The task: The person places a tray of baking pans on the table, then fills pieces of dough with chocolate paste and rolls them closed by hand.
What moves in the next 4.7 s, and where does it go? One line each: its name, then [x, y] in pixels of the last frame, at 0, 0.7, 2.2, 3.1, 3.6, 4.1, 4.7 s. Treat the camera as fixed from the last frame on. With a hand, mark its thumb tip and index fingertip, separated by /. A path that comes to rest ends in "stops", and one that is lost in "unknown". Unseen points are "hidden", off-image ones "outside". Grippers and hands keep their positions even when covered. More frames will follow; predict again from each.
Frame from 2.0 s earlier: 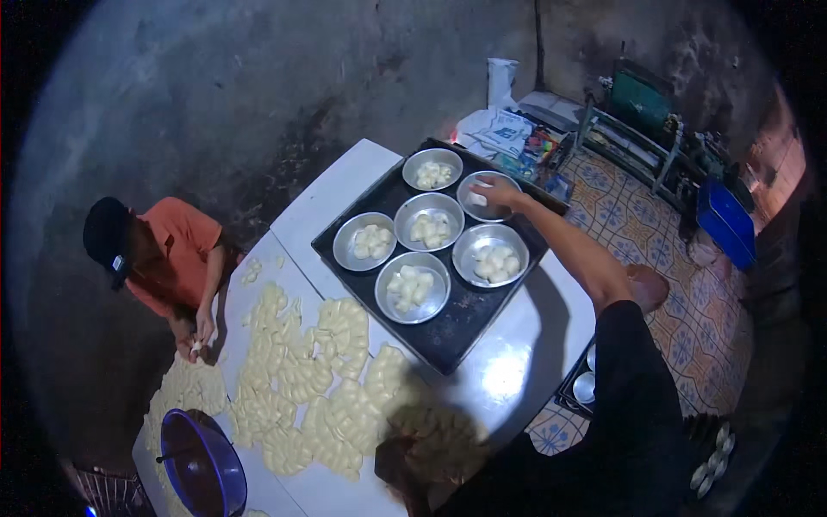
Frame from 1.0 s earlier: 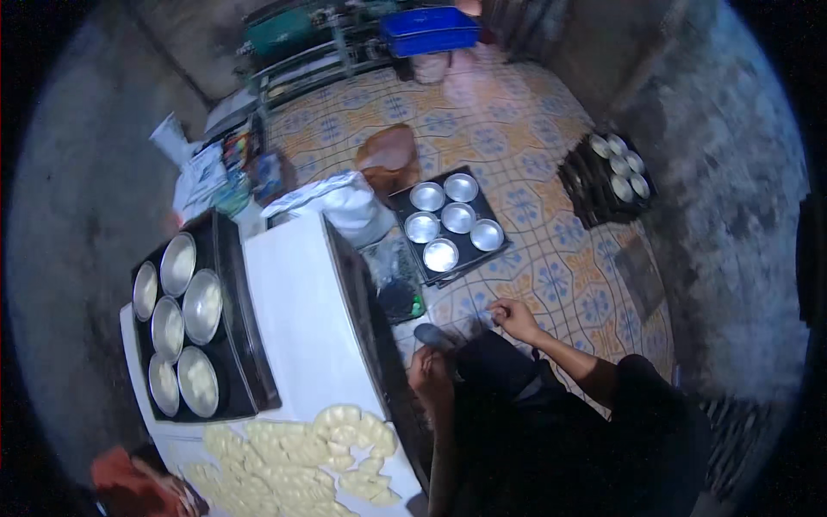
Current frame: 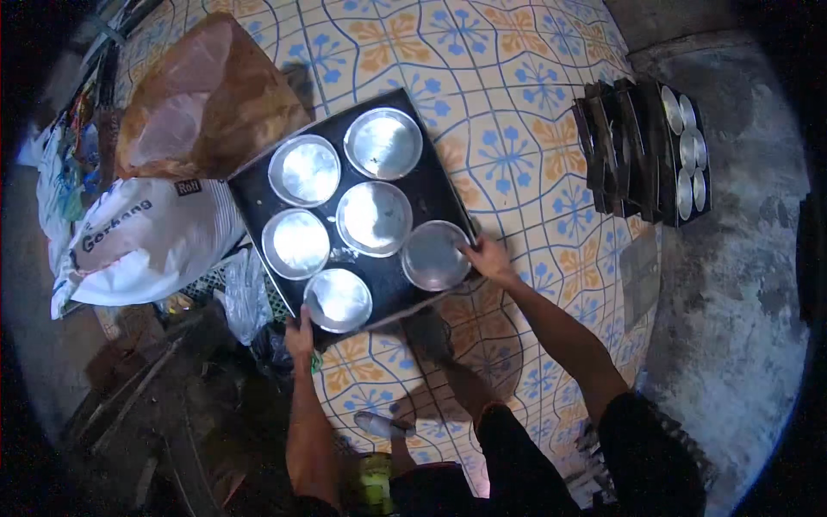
black tray of six round pans: [354, 220] [389, 404] hidden hidden hidden hidden hidden
left hand: [301, 305]/[296, 318] [331, 511]/[322, 508] unknown
right hand: [459, 244]/[475, 244] [610, 313]/[616, 322] unknown

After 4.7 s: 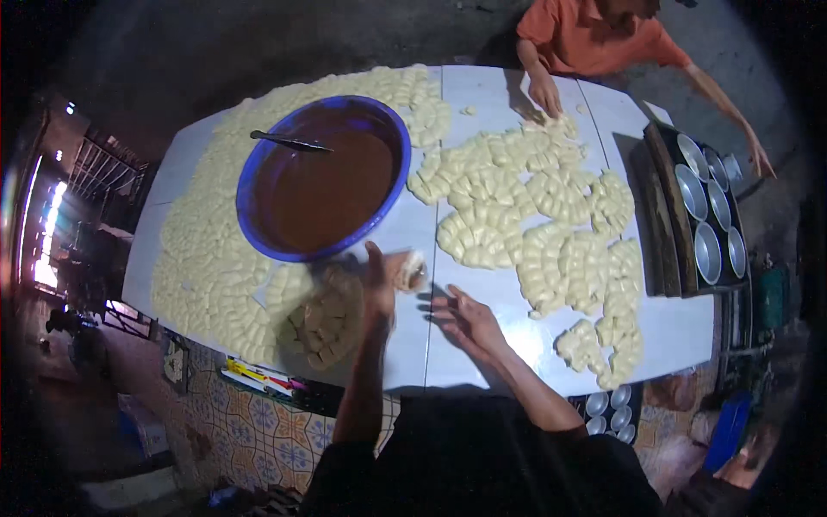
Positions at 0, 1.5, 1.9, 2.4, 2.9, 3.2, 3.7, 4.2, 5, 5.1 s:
piece of dough: [412, 273] [511, 336] stops
piece of dough: hidden [539, 317] [504, 342] [492, 316] [367, 219] [462, 296] [501, 342] [499, 380] [501, 340] [501, 340]
left hand: [380, 239]/[412, 251] [476, 357]/[481, 333] [485, 345]/[485, 328] [417, 323]/[476, 301] [356, 185]/[360, 221] [415, 271]/[455, 275] [489, 339]/[491, 330] [479, 359]/[455, 319] [443, 336]/[438, 327] [449, 333]/[451, 323]
right hand: [461, 298]/[452, 285] [525, 327]/[530, 309] [498, 342]/[499, 328] [478, 338]/[466, 289] [493, 296]/[477, 278] [480, 294]/[463, 292] [505, 334]/[501, 322] [489, 365]/[473, 347] [546, 360]/[548, 352] [518, 370]/[521, 355]

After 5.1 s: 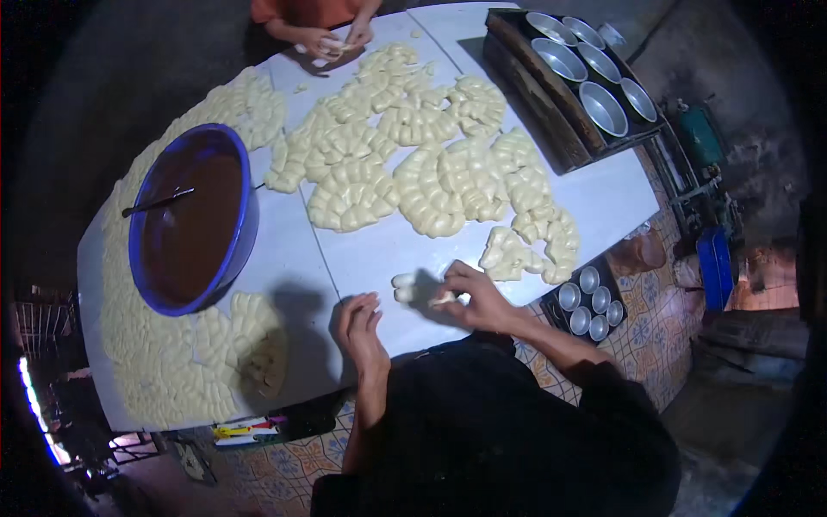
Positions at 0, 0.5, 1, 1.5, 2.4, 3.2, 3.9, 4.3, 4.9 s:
piece of dough: [443, 299] [369, 298] [204, 208] [348, 265] [397, 307] [409, 295] stops
piece of dough: hidden hidden hidden hidden hidden hidden hidden [452, 236] [441, 263]
left hand: [362, 304]/[361, 293] [362, 300]/[365, 286] [201, 192]/[221, 205] [295, 257]/[335, 247] [389, 299]/[398, 299] [390, 294]/[379, 283] [384, 269]/[376, 251] [401, 272]/[393, 252] [461, 293]/[424, 234]
right hand: [446, 307]/[442, 292] [361, 297]/[346, 280] [377, 287]/[357, 233] [366, 252]/[352, 256] [403, 306]/[397, 296] [413, 270]/[402, 253] [407, 278]/[396, 264] [462, 256]/[457, 238] [442, 258]/[433, 241]

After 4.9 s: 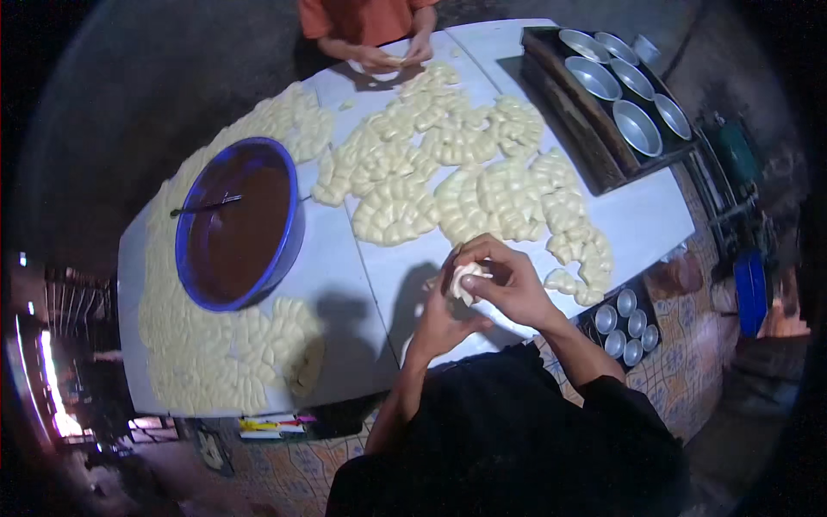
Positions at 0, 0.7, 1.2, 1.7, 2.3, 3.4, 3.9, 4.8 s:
piece of dough: [468, 280] [420, 283] [278, 243] [403, 272] [440, 305] [451, 282] stops
piece of dough: hidden hidden hidden hidden [497, 286] [497, 286] [591, 310] [480, 306]
left hand: [485, 309]/[454, 252] [355, 303]/[407, 270] [249, 215]/[283, 239] [410, 290]/[398, 268] [435, 305]/[401, 279] [422, 314]/[417, 300] [503, 309]/[506, 298] [417, 325]/[412, 316]
right hand: [467, 276]/[460, 259] [411, 307]/[390, 265] [411, 291]/[401, 254] [418, 286]/[406, 264] [442, 294]/[440, 264] [458, 347]/[457, 337] [625, 309]/[616, 295] [488, 309]/[488, 299]

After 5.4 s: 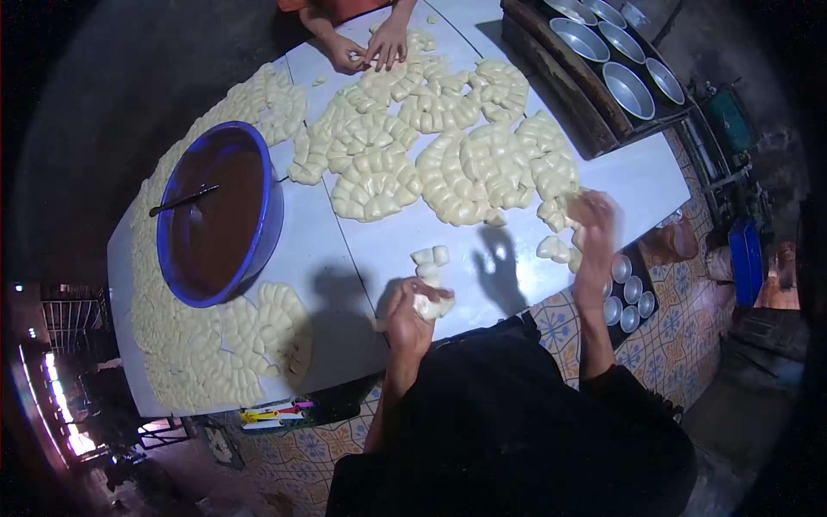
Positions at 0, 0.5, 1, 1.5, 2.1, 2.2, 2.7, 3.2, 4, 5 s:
piece of dough: [433, 306] [339, 293] [414, 281] [366, 238] [339, 239] [373, 253] [427, 283] [439, 278] [454, 272] hidden
piece of dough: [381, 324] [381, 324] [381, 324] [381, 324] [381, 324] [381, 324] [381, 324] [381, 324] [371, 318] [255, 213]
left hand: [410, 285]/[424, 279] [347, 280]/[341, 272] [406, 283]/[390, 262] [274, 281]/[335, 230] [262, 238]/[317, 224] [308, 249]/[359, 233] [421, 275]/[423, 268] [442, 304]/[417, 272] [352, 335]/[347, 329] [223, 222]/[248, 213]
right hand: [571, 232]/[573, 208] [512, 264]/[509, 252] [413, 273]/[408, 261] [404, 281]/[388, 212] [392, 247]/[382, 232] [394, 247]/[382, 249] [427, 274]/[423, 261] [449, 307]/[436, 291] [382, 330]/[369, 314] [394, 273]/[368, 224]

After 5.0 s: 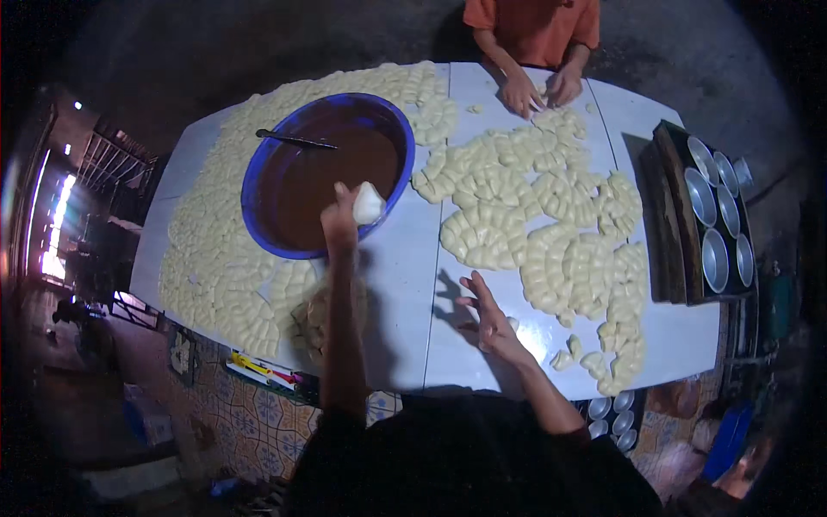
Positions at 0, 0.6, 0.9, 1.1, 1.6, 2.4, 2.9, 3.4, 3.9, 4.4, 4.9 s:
piece of dough: [497, 322] [497, 322] [497, 322] [497, 322] [497, 322] [498, 317] [708, 248] [707, 255] stops
piece of dough: hidden hidden hidden hidden hidden [493, 315] [706, 247] [707, 255] stops
piece of dough: hidden hidden hidden hidden hidden [493, 315] [706, 247] [707, 255] stops
piece of dough: [513, 329] [513, 329] [513, 329] [513, 329] [513, 329] [498, 317] [708, 248] [707, 255] stops
piece of dough: hidden hidden hidden hidden hidden [493, 315] [706, 247] [707, 255] stops
piece of dough: [368, 203] [447, 288] [465, 325] [478, 345] [470, 350] [496, 316] [708, 248] [707, 255] stops
piece of dough: hidden hidden hidden hidden hidden hidden hidden [588, 342] [558, 344] [469, 341] [362, 218]
left hand: [332, 193]/[357, 197] [420, 268]/[440, 264] [461, 326]/[462, 308] [468, 335]/[468, 334] [451, 348]/[441, 330] [477, 306]/[481, 292] [584, 321]/[584, 313] [510, 346]/[515, 341] [534, 359]/[535, 341] [424, 335]/[460, 324] [366, 185]/[367, 208]
right hand: [483, 333]/[468, 272] [464, 298]/[453, 289] [474, 329]/[472, 310] [475, 340]/[473, 323] [473, 352]/[450, 330] [493, 321]/[492, 301] [702, 248]/[704, 235] [605, 342]/[598, 325] [561, 346]/[559, 324] [456, 354]/[447, 310] [458, 317]/[465, 269]

